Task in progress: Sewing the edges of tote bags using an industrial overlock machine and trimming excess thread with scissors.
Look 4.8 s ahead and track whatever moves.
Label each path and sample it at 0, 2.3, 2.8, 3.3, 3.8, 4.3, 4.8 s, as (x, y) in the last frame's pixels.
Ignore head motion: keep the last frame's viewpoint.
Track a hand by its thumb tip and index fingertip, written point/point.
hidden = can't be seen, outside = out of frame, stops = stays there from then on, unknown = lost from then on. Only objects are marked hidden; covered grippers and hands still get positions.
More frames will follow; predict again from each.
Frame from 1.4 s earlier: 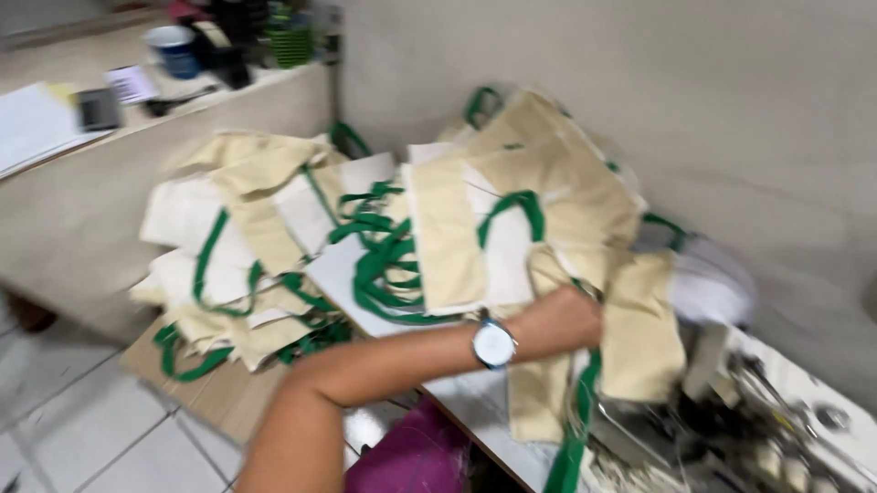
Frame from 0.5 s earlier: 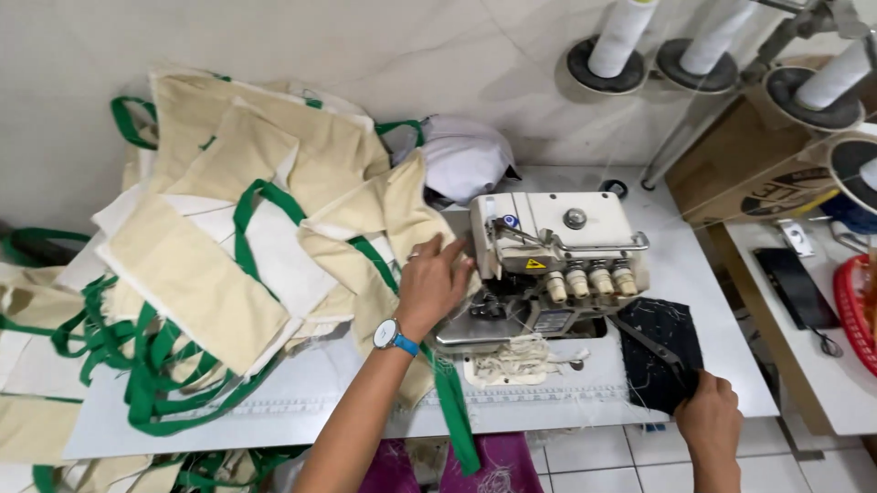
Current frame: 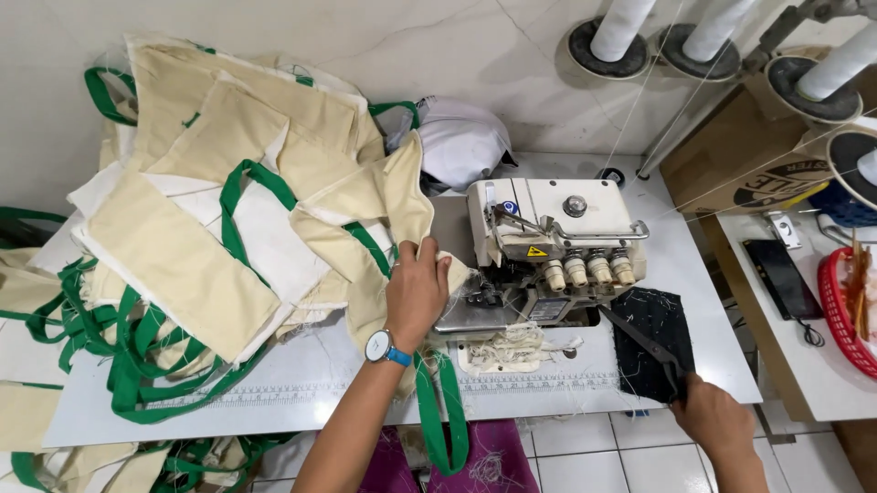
black scissors: (655, 351) hidden hidden (640, 321) stops
cream tote bag with green handles: (384, 253) outside outside stops
cream tote bag with green handles: (212, 226) (212, 226) (204, 236) (201, 259) outside (84, 481) (387, 374)
left hand: (444, 257)/(434, 255) (33, 248)/outside (214, 270)/(195, 256) (154, 300)/(149, 302) outside outside (470, 288)/(467, 271)

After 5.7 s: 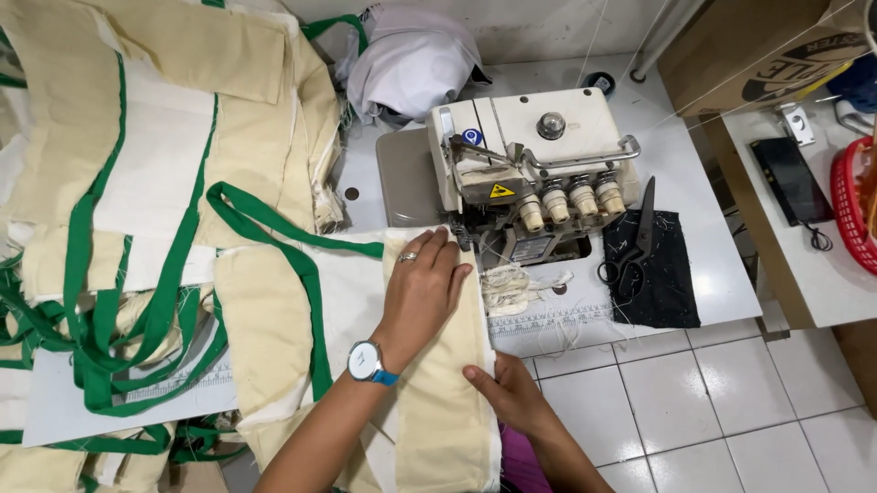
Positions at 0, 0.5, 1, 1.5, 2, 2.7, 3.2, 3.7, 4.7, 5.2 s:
cream tote bag with green handles: (363, 349) (367, 315) (356, 285) (354, 295) (333, 278) (330, 235) (331, 210) (313, 183) (312, 262) (342, 330)
left hand: (467, 262)/(456, 250) (449, 267)/(445, 232) (438, 208)/(436, 182) (299, 356)/(267, 363) (219, 324)/(188, 319) (459, 325)/(473, 313) (453, 306)/(463, 295) (436, 256)/(447, 242) (405, 255)/(435, 234) (441, 285)/(459, 252)
right hand: (464, 368)/(454, 366) (470, 338)/(455, 328) (465, 301)/(456, 305) (488, 377)/(471, 357) (479, 366)/(466, 360) (470, 314)/(456, 319) (477, 289)/(462, 302) (487, 313)/(472, 315) (400, 323)/(400, 310) (446, 356)/(440, 331)

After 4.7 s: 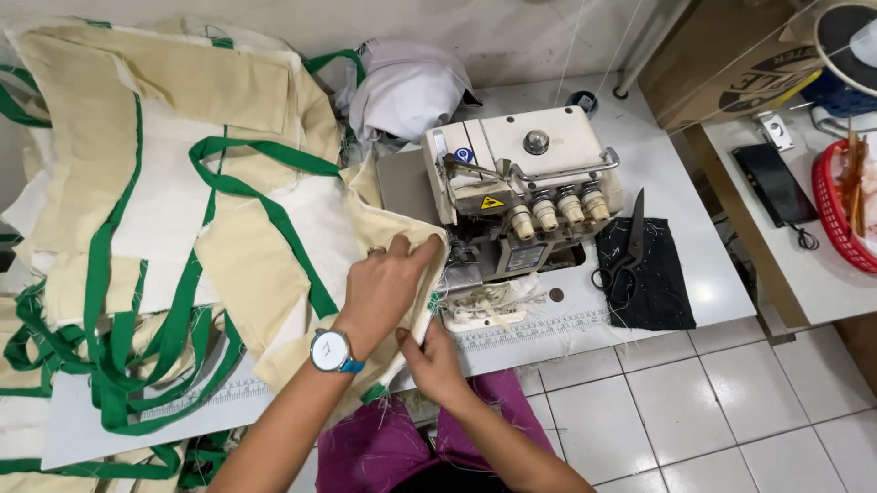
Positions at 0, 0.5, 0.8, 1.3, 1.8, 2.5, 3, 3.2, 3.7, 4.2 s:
cream tote bag with green handles: (315, 274) (345, 338) (357, 342) (358, 341) (361, 334) (382, 314) (385, 303) (389, 297) (395, 282) (395, 258)
left hand: (403, 265)/(430, 244) (438, 293)/(453, 260) (452, 270)/(442, 256) (445, 279)/(446, 268) (435, 268)/(438, 248) (457, 302)/(453, 273) (460, 287)/(450, 256) (460, 280)/(446, 248) (466, 283)/(434, 226) (454, 268)/(426, 186)
right hand: (401, 330)/(401, 318) (445, 360)/(439, 337) (465, 350)/(453, 332) (458, 344)/(449, 341) (457, 319)/(447, 318) (467, 338)/(452, 329) (469, 307)/(453, 312) (451, 318)/(457, 313) (451, 310)/(451, 310) (455, 291)/(441, 294)

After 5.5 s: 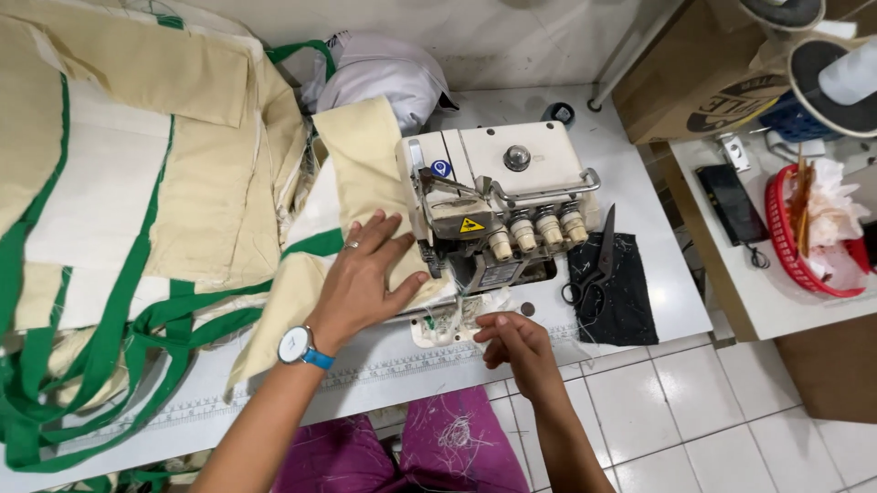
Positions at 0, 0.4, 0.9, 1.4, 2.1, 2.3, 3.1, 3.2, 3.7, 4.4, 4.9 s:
cream tote bag with green handles: (343, 233) (327, 226) (325, 212) (322, 256) (350, 344) (351, 335) (356, 292) (358, 283) (350, 274) (331, 239) (317, 206)
left hand: (428, 276)/(416, 238) (411, 274)/(398, 210) (380, 278)/(377, 230) (371, 244)/(389, 240) (404, 293)/(412, 277) (401, 311)/(420, 287) (397, 245)/(409, 230) (397, 236)/(408, 220) (380, 196)/(396, 181) (442, 330)/(433, 290) (441, 288)/(407, 242)
right hand: (500, 317)/(479, 321) (524, 322)/(516, 312) (441, 341)/(459, 341) (338, 318)/(329, 311) (428, 388)/(416, 368) (440, 389)/(426, 374) (439, 336)/(437, 325) (439, 329)/(437, 315) (429, 335)/(417, 318) (441, 358)/(432, 368) (471, 321)/(457, 322)

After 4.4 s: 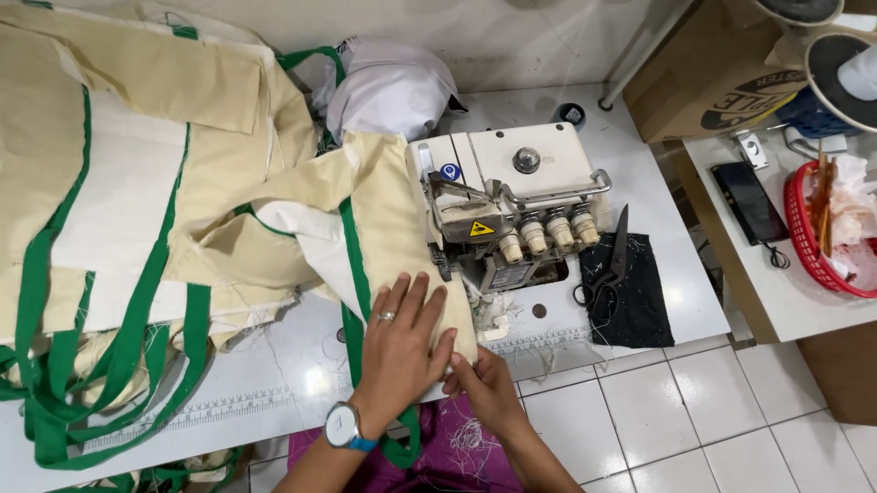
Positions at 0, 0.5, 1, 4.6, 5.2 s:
cream tote bag with green handles: (343, 240) (328, 207) (303, 204) outside hidden
cream tote bag with green handles: (130, 178) (130, 178) (130, 178) (125, 179) outside
left hand: (452, 328)/(443, 289) (450, 287)/(417, 242) (438, 271)/(410, 204) outside outside
right hand: (452, 357)/(443, 367) (482, 320)/(467, 320) (593, 299)/(618, 309) (524, 290)/(535, 275) (22, 380)/outside

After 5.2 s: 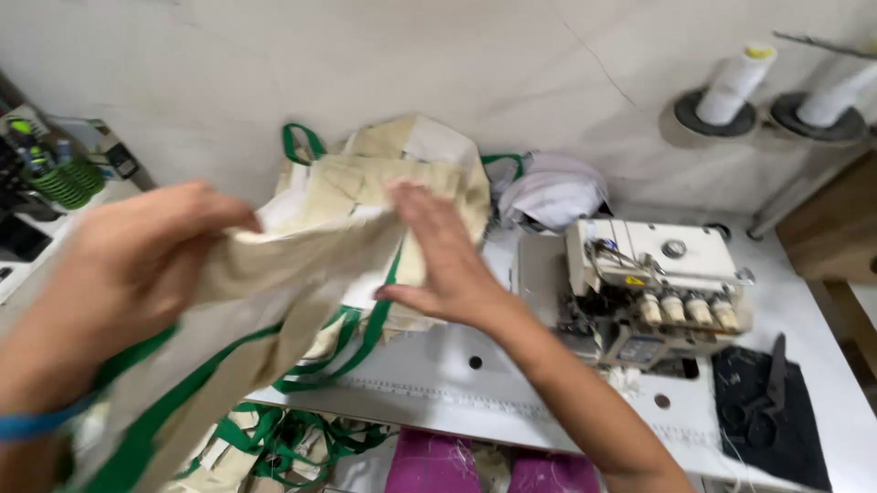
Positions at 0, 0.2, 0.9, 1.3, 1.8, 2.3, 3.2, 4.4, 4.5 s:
cream tote bag with green handles: (233, 315) (295, 328) (456, 376) (464, 383) (474, 385) (481, 356) (484, 304) (473, 263) (473, 259)
left hand: (210, 231)/(251, 234) (224, 228)/(263, 195) (546, 339)/(568, 329) (582, 352)/(575, 334) (567, 369)/(569, 343) (561, 331)/(566, 310) (559, 269)/(565, 249) (568, 330)/(561, 296) (567, 325)/(560, 288)
right hand: (374, 296)/(391, 193) (381, 338)/(385, 341) (530, 458)/(517, 455) (541, 464)/(526, 463) (553, 455)/(539, 449) (567, 417)/(551, 408) (572, 389)/(558, 385) (577, 378)/(564, 379) (578, 386)/(569, 386)

